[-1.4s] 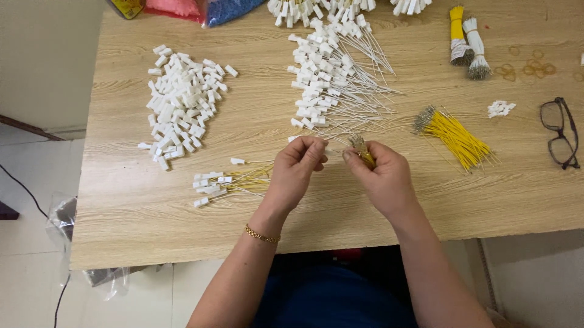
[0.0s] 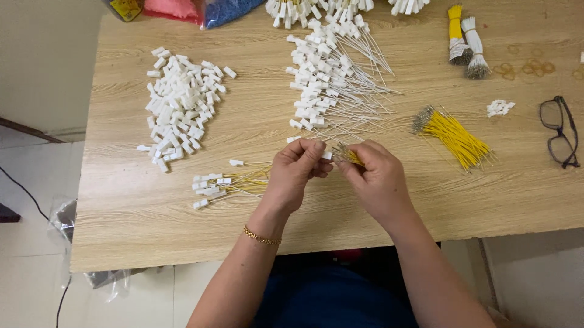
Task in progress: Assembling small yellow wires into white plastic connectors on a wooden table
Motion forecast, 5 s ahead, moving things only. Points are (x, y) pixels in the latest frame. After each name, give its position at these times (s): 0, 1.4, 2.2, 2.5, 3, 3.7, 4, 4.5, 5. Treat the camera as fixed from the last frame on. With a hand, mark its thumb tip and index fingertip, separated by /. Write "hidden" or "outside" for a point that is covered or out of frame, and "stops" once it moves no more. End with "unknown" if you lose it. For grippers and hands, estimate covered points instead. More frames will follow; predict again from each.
handful of yellow wires: (349, 156) (343, 152) (376, 140) (370, 144) (361, 150) (351, 155) stops
white connector with wire: (327, 156) (318, 155) (252, 156) stops
white connector with wire: (293, 139) hidden hidden hidden (309, 145) (317, 154) (322, 154) (326, 158) (326, 160)
left hand: (320, 142)/(321, 151) (315, 145)/(313, 149) (296, 141)/(294, 138) (295, 144)/(296, 140) (312, 147)/(313, 139) (322, 157)/(318, 143) (320, 153)/(317, 143) (320, 154)/(321, 148) (320, 155)/(322, 151)
right hand: (340, 160)/(341, 154) (334, 152)/(337, 158) (365, 142)/(362, 146) (354, 149)/(353, 151) (350, 152)/(351, 158) (343, 161)/(344, 158) (344, 163)/(344, 161) (339, 163)/(345, 161) (337, 161)/(345, 163)

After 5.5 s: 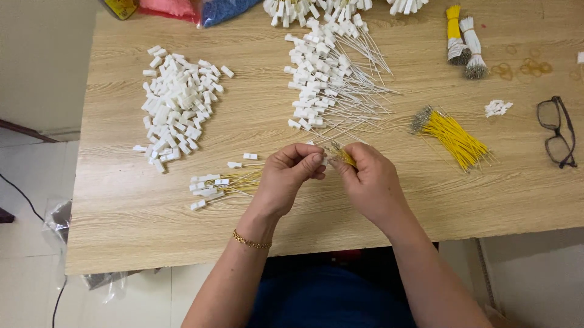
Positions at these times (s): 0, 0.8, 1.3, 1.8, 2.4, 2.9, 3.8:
handful of yellow wires: (344, 155) (347, 152) (347, 157) (359, 156) (355, 157) (348, 158) (375, 136)
white connector with wire: (324, 159) (325, 158) (325, 159) (313, 150) (326, 158) (328, 158) hidden
left hand: (319, 156)/(319, 152) (319, 150)/(321, 148) (318, 149)/(321, 150) (306, 140)/(309, 144) (318, 147)/(321, 148) (324, 150)/(326, 152) (259, 154)/(252, 151)
right hand: (332, 161)/(341, 163) (339, 156)/(346, 160) (339, 163)/(345, 159) (355, 159)/(357, 157) (348, 162)/(352, 158) (342, 163)/(346, 154) (367, 137)/(365, 149)

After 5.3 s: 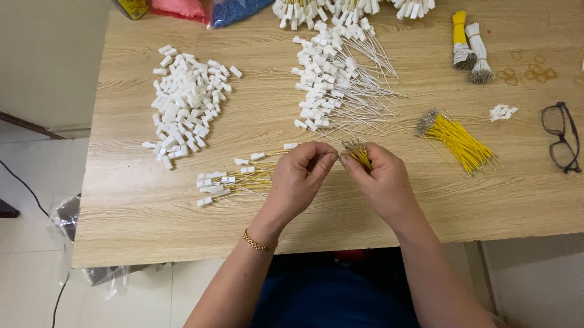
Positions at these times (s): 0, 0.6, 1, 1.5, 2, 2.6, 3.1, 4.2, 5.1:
handful of yellow wires: (360, 153) (362, 151) (361, 153) (359, 154) (364, 152) (364, 151) (361, 154) (348, 149) (349, 150)
left hand: (334, 156)/(335, 158) (332, 155)/(332, 145) (330, 157)/(333, 146) (326, 157)/(330, 145) (321, 151)/(326, 142) (323, 148)/(328, 142) (327, 152)/(331, 144) (326, 156)/(327, 147) (325, 158)/(327, 149)

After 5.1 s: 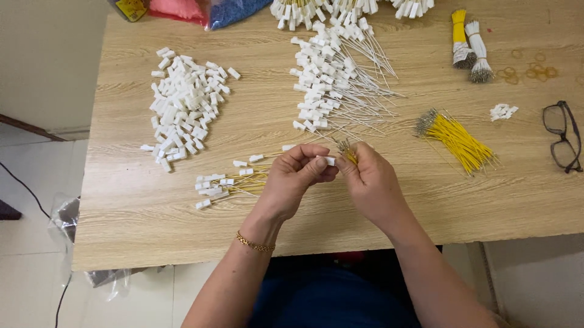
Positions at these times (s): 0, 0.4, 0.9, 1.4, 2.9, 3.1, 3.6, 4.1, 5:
handful of yellow wires: (348, 152) (376, 142) (380, 139) (365, 149) (355, 157) (358, 157) (351, 159) stops
white connector with wire: (328, 160) (285, 150) hidden hidden (249, 164) stops
white connector with wire: (288, 147) (288, 147) (288, 147) hidden (326, 159) stops
left hand: (324, 160)/(326, 151) (280, 151)/(281, 141) (277, 153)/(274, 144) (293, 151)/(292, 145) (319, 147)/(326, 150) (320, 148)/(326, 153) (331, 162)/(331, 155) (323, 154)/(330, 153) (323, 154)/(330, 154)
right hand: (341, 155)/(345, 167) (365, 137)/(355, 151) (372, 139)/(369, 151) (355, 147)/(356, 162) (343, 160)/(347, 164) (347, 157)/(348, 162) (344, 164)/(345, 162) stops

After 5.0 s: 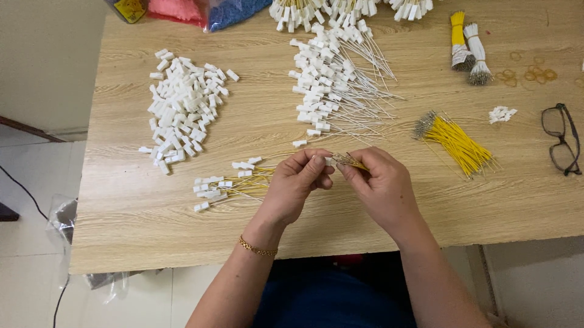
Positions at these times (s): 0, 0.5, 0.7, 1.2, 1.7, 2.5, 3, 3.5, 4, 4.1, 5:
handful of yellow wires: (350, 161) (351, 162) (350, 164) (355, 158) (345, 161) (368, 150) (371, 154) (362, 159) (365, 160) (364, 163) (363, 166)
white connector with wire: (328, 161) (328, 159) (332, 163) (330, 161) (326, 164) (250, 156) stops
white connector with wire: (299, 143) (299, 143) (299, 143) (299, 143) (299, 143) (302, 141) hidden hidden hidden hidden (338, 162)
left hand: (322, 157)/(329, 156) (320, 156)/(328, 154) (324, 157)/(332, 156) (323, 155)/(331, 156) (326, 160)/(331, 162) (303, 146)/(298, 138) (331, 150)/(332, 140) (339, 160)/(341, 158) (332, 154)/(332, 152) (327, 154)/(328, 154) (332, 150)/(335, 160)
right hand: (343, 165)/(346, 165) (344, 167)/(346, 166) (341, 167)/(346, 167) (348, 161)/(349, 166) (342, 165)/(343, 172) (360, 151)/(360, 157) (352, 155)/(357, 157) (349, 161)/(350, 161) (354, 162)/(354, 162) (352, 166)/(354, 164) (352, 167)/(353, 168)

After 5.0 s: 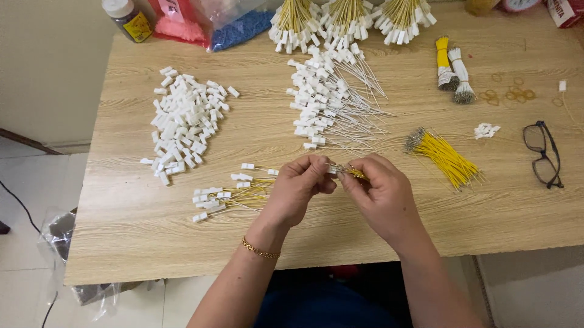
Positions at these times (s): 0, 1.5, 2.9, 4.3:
handful of yellow wires: (354, 172) (351, 170) (345, 172) (342, 174)

